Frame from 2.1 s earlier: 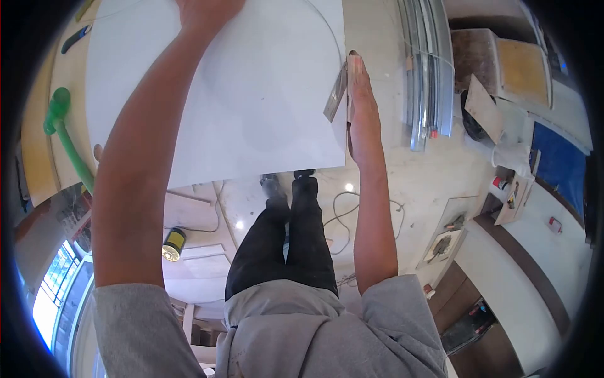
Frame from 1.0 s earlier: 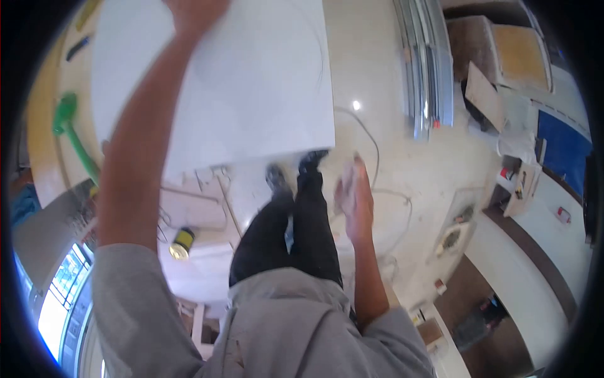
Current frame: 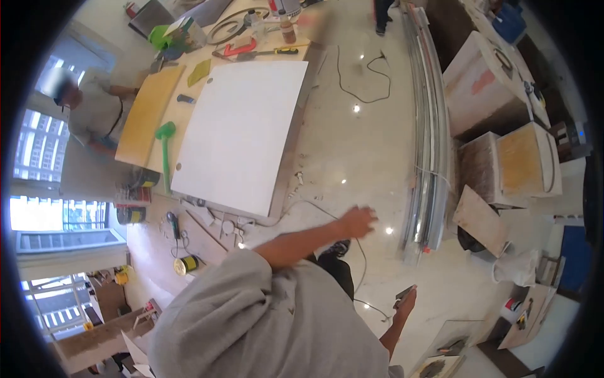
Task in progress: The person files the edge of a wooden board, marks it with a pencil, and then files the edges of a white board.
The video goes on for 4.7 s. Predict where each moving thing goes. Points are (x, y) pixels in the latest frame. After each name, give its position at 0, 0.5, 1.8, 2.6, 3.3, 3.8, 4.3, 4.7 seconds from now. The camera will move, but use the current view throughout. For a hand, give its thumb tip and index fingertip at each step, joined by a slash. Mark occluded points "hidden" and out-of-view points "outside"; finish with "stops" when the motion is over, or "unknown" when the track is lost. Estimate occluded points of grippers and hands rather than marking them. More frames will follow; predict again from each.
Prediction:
metal file with black and yellow handle: (271, 52) (271, 52) (271, 52) (272, 52) (261, 45) (268, 38) (328, 60) (334, 67)
small wooden hand plane with metal blade: (403, 297) hidden (277, 26) (262, 35) (262, 35) (262, 35) hidden hidden
left hand: (369, 228)/(375, 217) (298, 148)/(280, 123) (301, 83)/(278, 77) (289, 46)/(281, 55) (269, 39)/(272, 41) (271, 32)/(277, 32) (304, 85)/(297, 75) (300, 86)/(292, 75)
right hand: (414, 289)/(406, 291) (389, 269)/(391, 276) (274, 17)/(273, 19) (308, 10)/(311, 13) (321, 6)/(322, 8) (294, 2)/(293, 2) (310, 47)/(307, 47) (341, 71)/(338, 66)

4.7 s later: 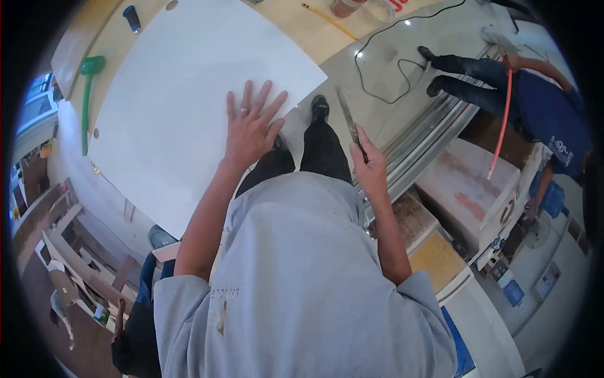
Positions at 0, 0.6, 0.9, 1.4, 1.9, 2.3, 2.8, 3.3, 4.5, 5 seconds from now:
metal file with black and yellow handle: (352, 128) (323, 118) (315, 96) (320, 82) (318, 78) (320, 71) (325, 81) (328, 87) (326, 81) (318, 104)
left hand: (282, 120)/(284, 93) (311, 96)/(296, 61) (300, 75)/(290, 46) (275, 41)/(277, 21) (278, 35)/(279, 25) stops
right hand: (353, 145)/(358, 125) (329, 141)/(327, 119) (326, 122)/(322, 100) (330, 111)/(328, 88) (327, 108)/(324, 83) (330, 98)/(326, 78) (333, 103)/(331, 82) (337, 107)/(333, 86) (337, 101)/(332, 82) (331, 126)/(325, 103)

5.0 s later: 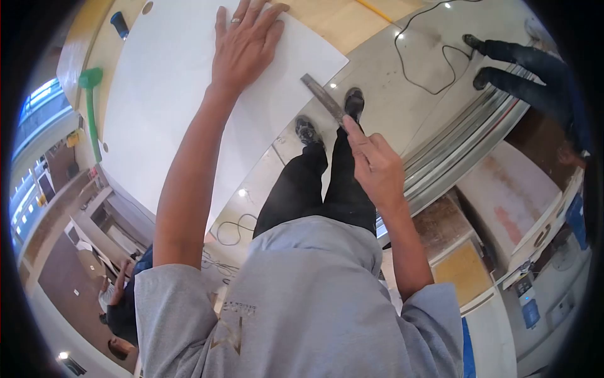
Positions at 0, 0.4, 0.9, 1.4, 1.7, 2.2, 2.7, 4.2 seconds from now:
metal file with black and yellow handle: (338, 113) (329, 102) (325, 121) (327, 126) (381, 55) (441, 180) (316, 145) (306, 135)
left hand: (280, 24)/(281, 8) (279, 23)/(272, 3) (281, 24)/(272, 3) (276, 21)/(271, 2) (277, 30)/(265, 1) (375, 169)/(391, 148) (215, 95)/(198, 70) (224, 92)/(207, 64)
right hand: (356, 140)/(347, 112) (345, 133)/(337, 108) (342, 148)/(331, 123) (348, 151)/(334, 123) (381, 83)/(386, 60) (448, 158)/(449, 144) (338, 171)/(322, 150) (318, 166)/(311, 142)

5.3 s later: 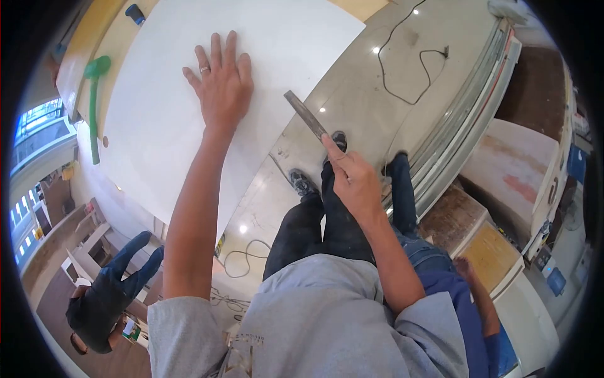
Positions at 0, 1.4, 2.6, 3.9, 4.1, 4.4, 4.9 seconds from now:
metal file with black and yellow handle: (319, 132) (378, 124) (288, 111) (400, 184) (399, 168) (324, 135) (265, 209)
left hand: (244, 57)/(231, 34) (257, 83)/(256, 54) (231, 94)/(225, 64) (379, 30)/(381, 2) (381, 19)/outside (280, 67)/(284, 37) (193, 161)/(188, 133)
right hand: (337, 157)/(326, 129) (379, 150)/(382, 130) (302, 154)/(294, 125) (394, 197)/(402, 186) (393, 175)/(399, 165) (332, 172)/(337, 148) (278, 234)/(270, 215)

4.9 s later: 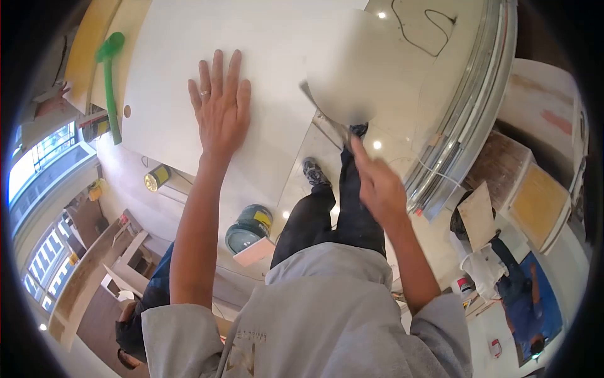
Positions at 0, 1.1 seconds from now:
metal file with black and yellow handle: (342, 132) (326, 93)
right hand: (360, 163)/(351, 136) (345, 132)/(339, 102)

